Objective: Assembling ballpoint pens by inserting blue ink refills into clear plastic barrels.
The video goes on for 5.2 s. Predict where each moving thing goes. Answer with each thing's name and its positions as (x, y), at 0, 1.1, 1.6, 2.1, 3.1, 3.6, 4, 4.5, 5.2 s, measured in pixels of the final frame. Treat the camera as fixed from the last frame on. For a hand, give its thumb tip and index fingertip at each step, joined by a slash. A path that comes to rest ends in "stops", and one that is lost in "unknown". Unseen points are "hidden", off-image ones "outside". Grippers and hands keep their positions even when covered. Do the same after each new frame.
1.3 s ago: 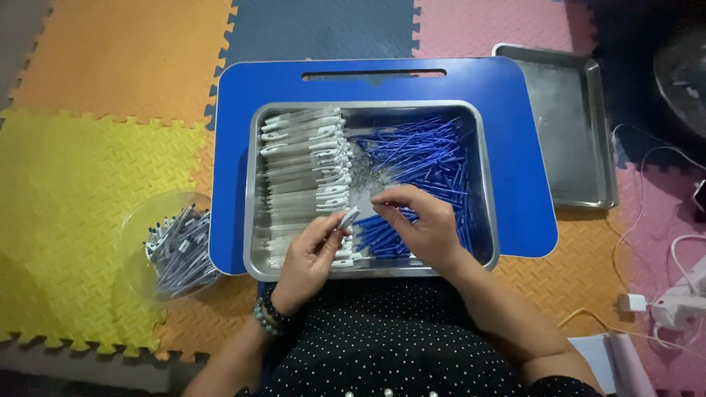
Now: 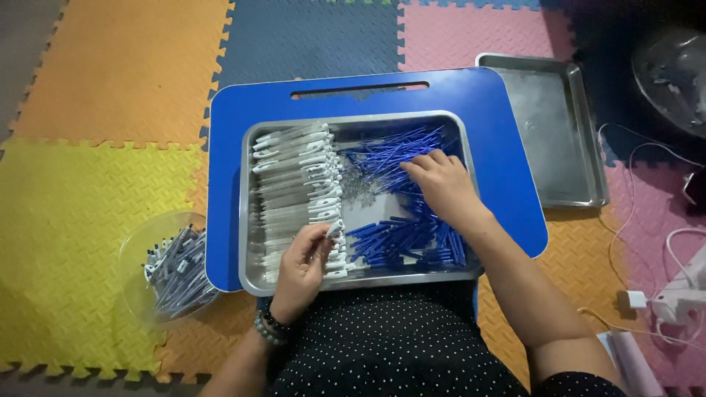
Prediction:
clear pen barrel with white clip: (332, 232) (332, 224) (339, 225) (346, 226) (334, 223) (343, 229) (346, 229) (348, 230) (177, 202)
thin blue ink refill: hidden (398, 180) (373, 200) (361, 210) hidden hidden hidden hidden hidden
left hand: (328, 241)/(336, 228) (328, 234)/(335, 215) (331, 237)/(339, 219) (336, 241)/(343, 222) (326, 235)/(332, 218) (336, 240)/(341, 227) (337, 241)/(341, 231) (340, 244)/(342, 233) (177, 219)/(169, 210)
right hand: (411, 172)/(407, 168) (414, 175)/(406, 175) (395, 187)/(389, 189) (378, 185)/(366, 189) (371, 212)/(371, 204) (375, 212)/(378, 197) (369, 211)/(367, 207) (363, 214)/(364, 215) (424, 190)/(421, 170)

